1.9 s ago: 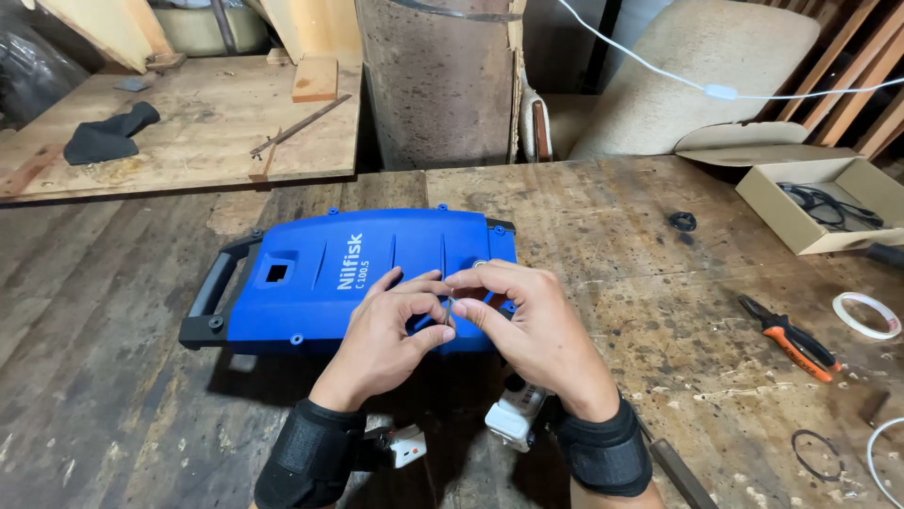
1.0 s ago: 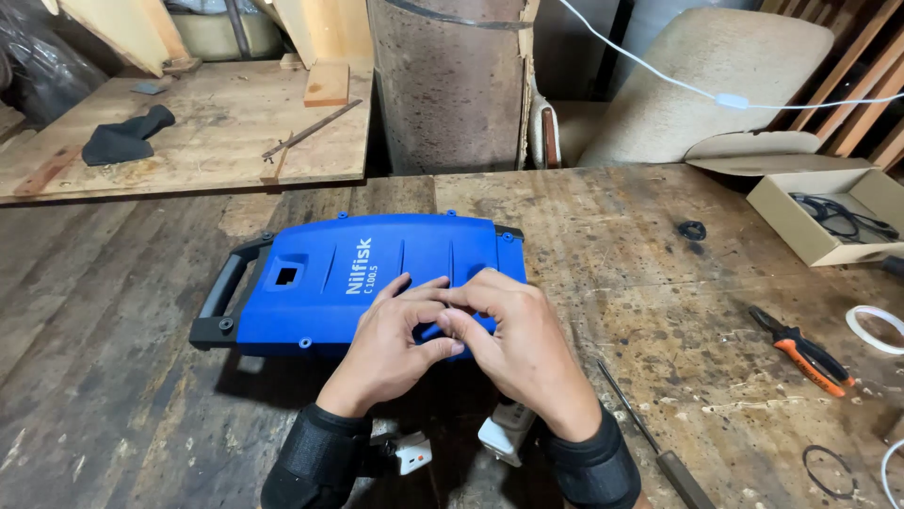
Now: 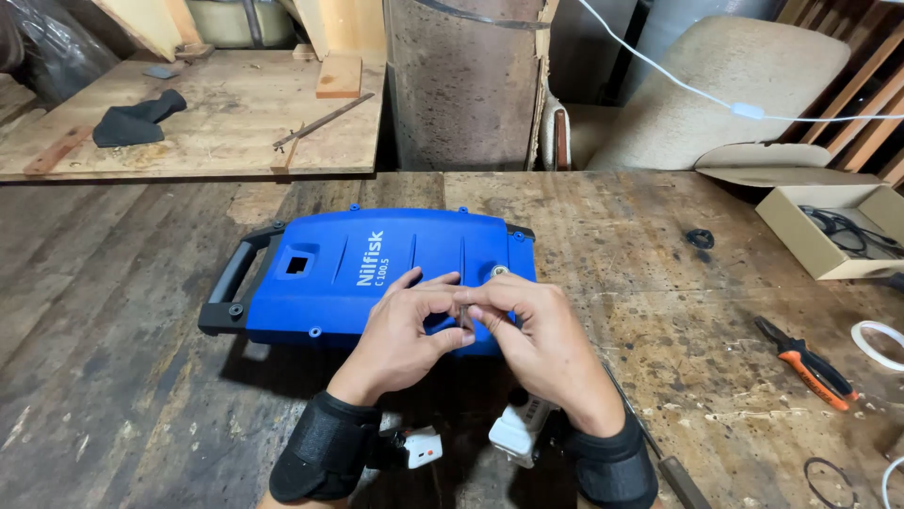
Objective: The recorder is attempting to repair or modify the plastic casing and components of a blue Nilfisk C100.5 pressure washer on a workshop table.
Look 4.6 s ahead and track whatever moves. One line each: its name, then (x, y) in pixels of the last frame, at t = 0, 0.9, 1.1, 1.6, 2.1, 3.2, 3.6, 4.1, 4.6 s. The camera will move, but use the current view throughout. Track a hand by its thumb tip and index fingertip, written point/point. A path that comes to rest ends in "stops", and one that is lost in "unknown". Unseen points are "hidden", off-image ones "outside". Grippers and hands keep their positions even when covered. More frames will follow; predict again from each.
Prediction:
left hand: (471, 339)/(461, 329) (461, 333)/(468, 313) (463, 330)/(457, 317) (467, 337)/(457, 336) (455, 328)/(464, 316) (469, 335)/(454, 334) (469, 329)/(449, 328) (471, 338)/(476, 312) (470, 330)/(452, 330)
right hand: (475, 315)/(458, 294) (463, 328)/(445, 312) (463, 330)/(462, 311) (493, 307)/(471, 285) (445, 324)/(436, 298) (472, 309)/(463, 292) (454, 309)/(455, 288) (481, 323)/(453, 305) (456, 320)/(459, 294)

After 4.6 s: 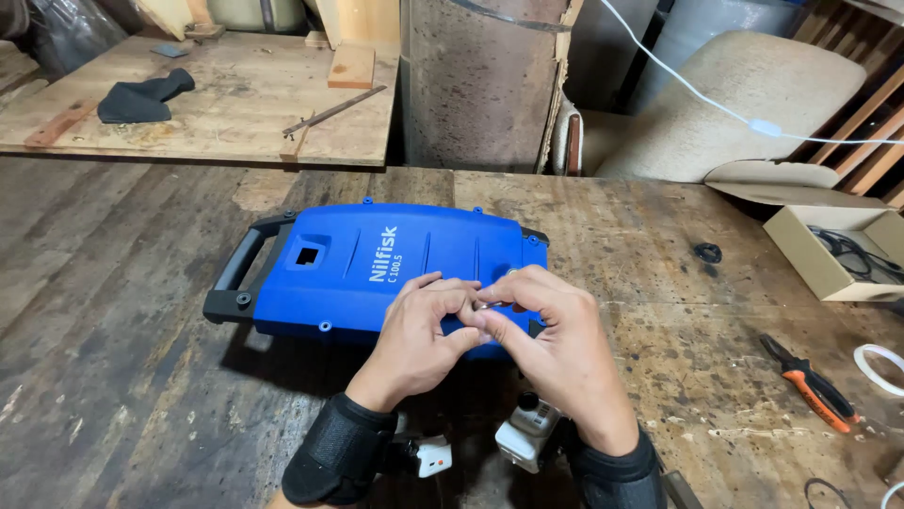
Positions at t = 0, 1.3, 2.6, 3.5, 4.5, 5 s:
small metal hex key: (487, 305) (469, 301) (489, 304) (475, 303) (470, 309) (489, 305)

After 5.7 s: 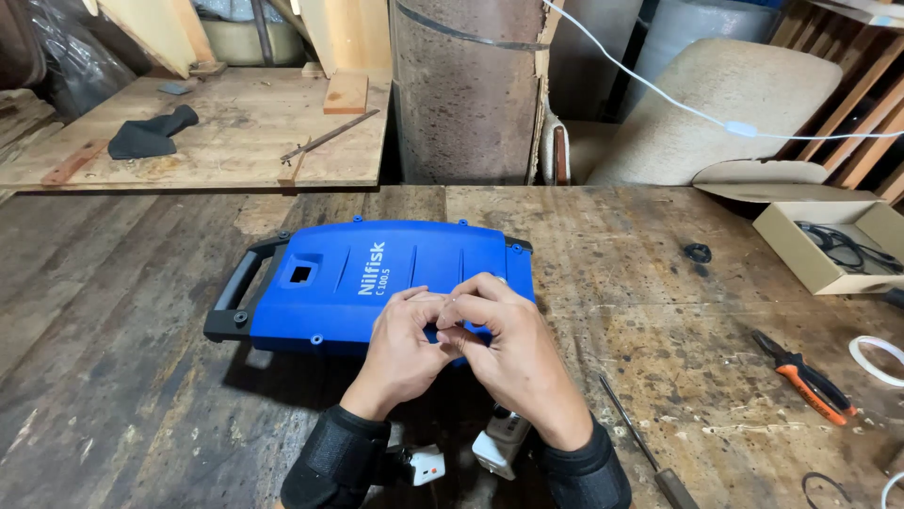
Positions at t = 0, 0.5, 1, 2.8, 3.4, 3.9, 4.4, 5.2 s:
blue Nilfisk pressure washer: (388, 287) (388, 287) (388, 287) (388, 287) (388, 287) (388, 287) (383, 295) (392, 305)
small metal hex key: (460, 317) (454, 319) (481, 309) hidden hidden hidden (543, 301) (551, 300)
left hand: (466, 339)/(463, 320) (467, 336)/(439, 331) (463, 340)/(446, 336) outside outside (161, 498)/(144, 471) (549, 385)/(506, 295) (423, 446)/(435, 389)
right hand: (451, 336)/(448, 318) (461, 322)/(458, 307) (481, 298)/(482, 284) unknown

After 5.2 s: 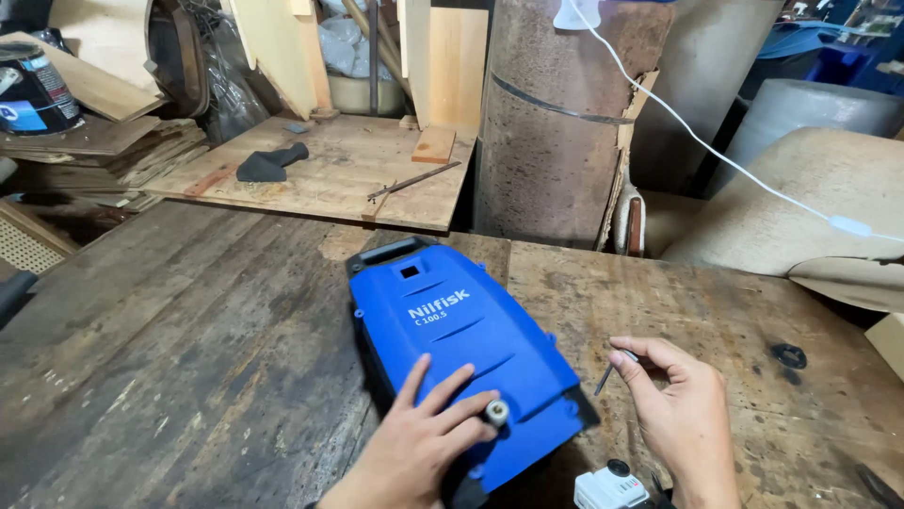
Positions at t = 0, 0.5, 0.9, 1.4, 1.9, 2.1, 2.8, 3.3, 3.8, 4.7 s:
blue Nilfisk pressure washer: (456, 348) (478, 351) (475, 340) (465, 336) stops
small metal hex key: (609, 372) (604, 383) (571, 386) (559, 387) (567, 366) (570, 370) (566, 401) (575, 379) (575, 391) (538, 390)
left hand: (463, 489)/(483, 435) (425, 501)/(466, 416) (421, 473)/(460, 401) (423, 453)/(426, 379) (146, 507)/(148, 498) outside outside outside/(136, 504) (169, 504)/(167, 474) (495, 427)/(502, 410)
right hand: (614, 356)/(617, 343) (608, 367)/(608, 350) (576, 369)/(576, 349) (570, 372)/(568, 352) (576, 354)/(579, 344) (577, 353)/(579, 343) (571, 385)/(574, 362) (581, 362)/(583, 346) (585, 371)/(584, 351) (534, 387)/(533, 366)

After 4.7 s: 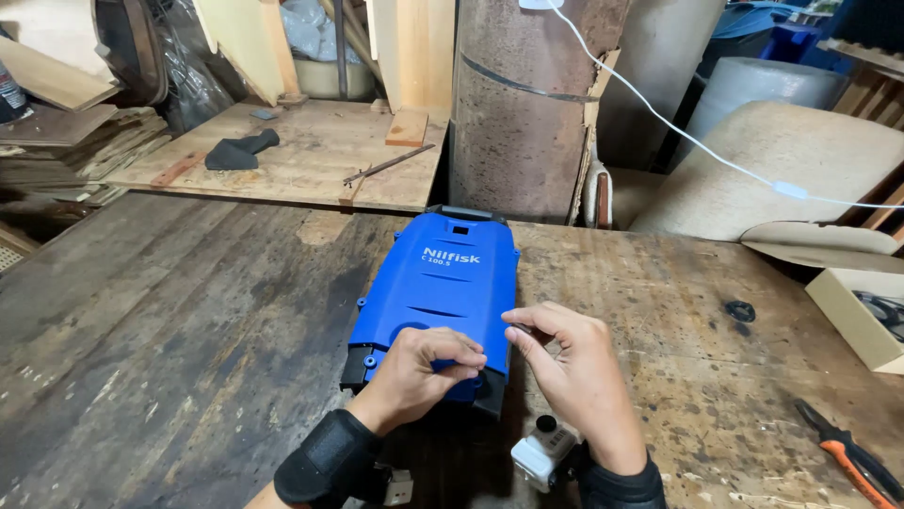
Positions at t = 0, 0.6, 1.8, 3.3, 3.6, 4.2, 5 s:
small metal hex key: (514, 335) (505, 349) (485, 356) (485, 358) (484, 360) (483, 364) (493, 355)
left hand: (475, 376)/(482, 360) (476, 387)/(482, 375) (479, 385)/(472, 371) (494, 383)/(483, 376) (493, 381)/(491, 360) (484, 384)/(479, 376) (486, 385)/(481, 378)
right hand: (510, 333)/(509, 315) (504, 337)/(503, 320) (491, 347)/(491, 329) (487, 368)/(487, 344) (477, 353)/(476, 340) (482, 348)/(478, 340) (517, 353)/(505, 335)

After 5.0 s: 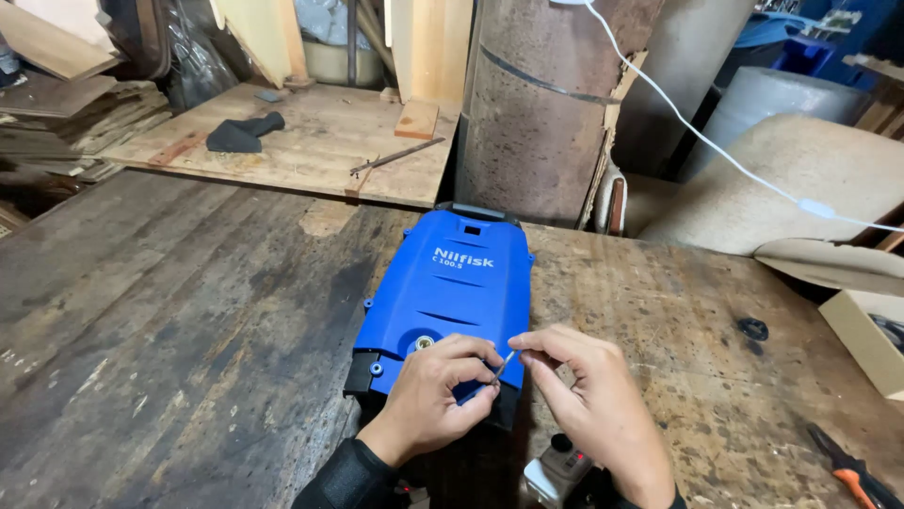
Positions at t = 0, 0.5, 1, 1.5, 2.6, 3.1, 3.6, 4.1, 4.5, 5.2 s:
small metal hex key: (504, 363) (500, 367) (496, 365) (502, 379) (497, 375) (504, 366) (505, 378) (507, 390) (501, 392) hidden
left hand: (493, 392)/(488, 384) (493, 395)/(489, 387) (491, 393)/(495, 385) (497, 401)/(498, 393) (500, 404)/(499, 397) (495, 403)/(501, 397) (497, 405)/(499, 394) (496, 407)/(499, 403) (499, 408)/(502, 401) (500, 402)/(508, 380)
right hand: (530, 362)/(518, 342) (518, 373)/(517, 357) (495, 373)/(520, 379) (528, 388)/(503, 364) (502, 356)/(492, 341) (509, 371)/(504, 342) (502, 371)/(527, 376) (519, 391)/(503, 365) (535, 401)/(497, 375) (482, 383)/(493, 374)

